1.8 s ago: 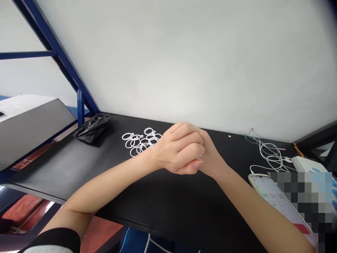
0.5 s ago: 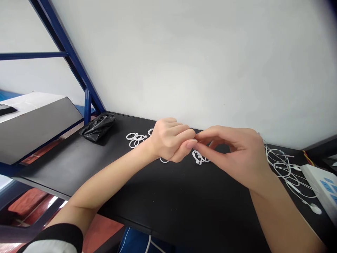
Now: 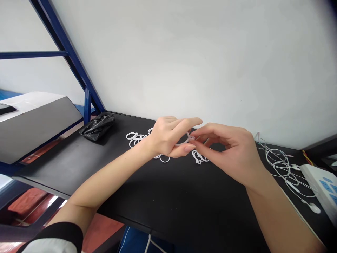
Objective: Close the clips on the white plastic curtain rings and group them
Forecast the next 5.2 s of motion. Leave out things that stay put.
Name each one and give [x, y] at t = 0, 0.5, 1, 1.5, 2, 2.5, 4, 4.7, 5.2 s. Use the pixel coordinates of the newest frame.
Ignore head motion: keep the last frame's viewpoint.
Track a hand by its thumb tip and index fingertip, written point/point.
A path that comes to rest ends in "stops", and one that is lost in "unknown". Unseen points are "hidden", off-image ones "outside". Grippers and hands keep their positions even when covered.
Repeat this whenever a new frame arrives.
white plastic curtain ring: hidden [185, 128] [182, 134] [179, 141] hidden hidden hidden hidden hidden
left hand: [197, 151]/[201, 129] [205, 148]/[199, 125] [210, 160]/[204, 135] [206, 154]/[196, 144] [205, 151]/[195, 146] [204, 150]/[194, 147] [205, 150]/[194, 147] stops
right hand: [192, 142]/[191, 140] [207, 139]/[207, 140] [210, 143]/[211, 143] [210, 152]/[210, 144] [210, 149]/[210, 147] [213, 150]/[214, 149] [216, 150]/[217, 155] stops

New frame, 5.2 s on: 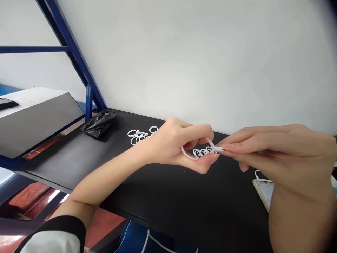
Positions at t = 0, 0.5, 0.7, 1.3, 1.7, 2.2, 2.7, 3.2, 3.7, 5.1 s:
white plastic curtain ring: hidden hidden hidden hidden [196, 141] [187, 145] [176, 146] [174, 149] [174, 149] hidden
left hand: [214, 154]/[203, 149] [217, 156]/[203, 155] [215, 156]/[203, 153] [220, 168]/[208, 156] [210, 165]/[203, 135] [194, 134]/[186, 124] [193, 134]/[187, 128] [193, 136]/[188, 129] [193, 136]/[188, 129] [210, 157]/[204, 154]
right hand: [225, 151]/[228, 156] [223, 156]/[227, 161] [220, 155]/[223, 157] [215, 157]/[220, 158] [211, 151]/[217, 153] [192, 148]/[193, 148] [182, 147]/[181, 146] [193, 144]/[189, 142] [198, 151]/[196, 151] [197, 151]/[207, 145]

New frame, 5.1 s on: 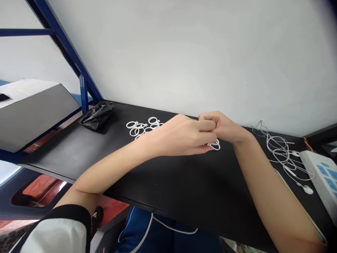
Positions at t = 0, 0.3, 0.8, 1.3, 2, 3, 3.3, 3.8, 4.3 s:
left hand: [212, 143]/[205, 141] [212, 139]/[204, 137] [208, 137]/[199, 138] [202, 134]/[199, 136] [197, 130]/[192, 130] [216, 134]/[208, 131] [224, 150]/[215, 120] [230, 160]/[216, 128] [225, 144]/[216, 124]
right hand: [198, 138]/[208, 132] [200, 136]/[212, 130] [201, 135]/[211, 131] [201, 134]/[210, 130] [200, 139]/[196, 131] [212, 135]/[218, 130] [222, 133]/[237, 132] [222, 133]/[236, 131] [220, 136]/[225, 132]

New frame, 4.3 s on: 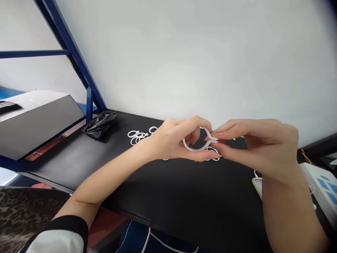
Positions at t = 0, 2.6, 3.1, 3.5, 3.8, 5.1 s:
white plastic curtain ring: [196, 139] [198, 152] [198, 151] [198, 152] [199, 149] [195, 144]
left hand: [218, 155]/[209, 136] [217, 157]/[209, 153] [222, 168]/[209, 150] [222, 169]/[209, 149] [220, 169]/[208, 146] [219, 159]/[203, 140]

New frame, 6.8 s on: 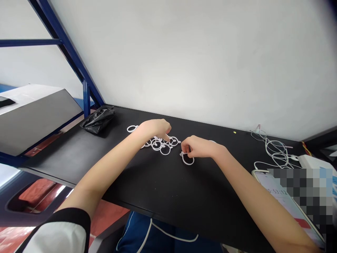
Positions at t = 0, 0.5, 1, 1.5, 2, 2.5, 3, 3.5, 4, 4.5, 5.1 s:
white plastic curtain ring: [188, 158] [192, 133] [193, 134] [190, 133] [193, 128] [197, 120] [200, 122] [197, 125] [196, 128] [196, 128] [195, 125]
left hand: [170, 141]/[168, 135] [183, 154]/[186, 133] [200, 154]/[189, 137] [200, 146]/[189, 137] [203, 140]/[198, 130] [213, 142]/[212, 115] [221, 153]/[219, 114] [221, 149]/[210, 119] [225, 151]/[208, 122] [228, 150]/[208, 123] [225, 150]/[208, 123]
right hand: [192, 155]/[187, 155] [192, 127]/[193, 129] [198, 127]/[197, 133] [202, 131]/[195, 132] [203, 125]/[200, 124] [213, 127]/[214, 125] [216, 131]/[218, 133] [221, 131]/[219, 138] [222, 130]/[221, 145] [225, 129]/[222, 144] [224, 133]/[218, 141]

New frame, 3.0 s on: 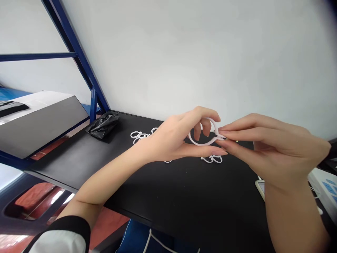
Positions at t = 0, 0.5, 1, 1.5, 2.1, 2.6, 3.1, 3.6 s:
white plastic curtain ring: [203, 131] [200, 134] [199, 137] [199, 138] [199, 135] [200, 136] stops
left hand: [223, 161]/[221, 126] [223, 157]/[212, 129] [226, 159]/[210, 132] [229, 159]/[211, 133] [227, 159]/[210, 133] [224, 159]/[209, 132] [225, 164]/[211, 132] [224, 157]/[210, 135]
right hand: [218, 140]/[220, 143] [222, 141]/[221, 147] [224, 140]/[223, 153] [226, 139]/[223, 153] [226, 142]/[220, 150] [224, 141]/[221, 151] stops

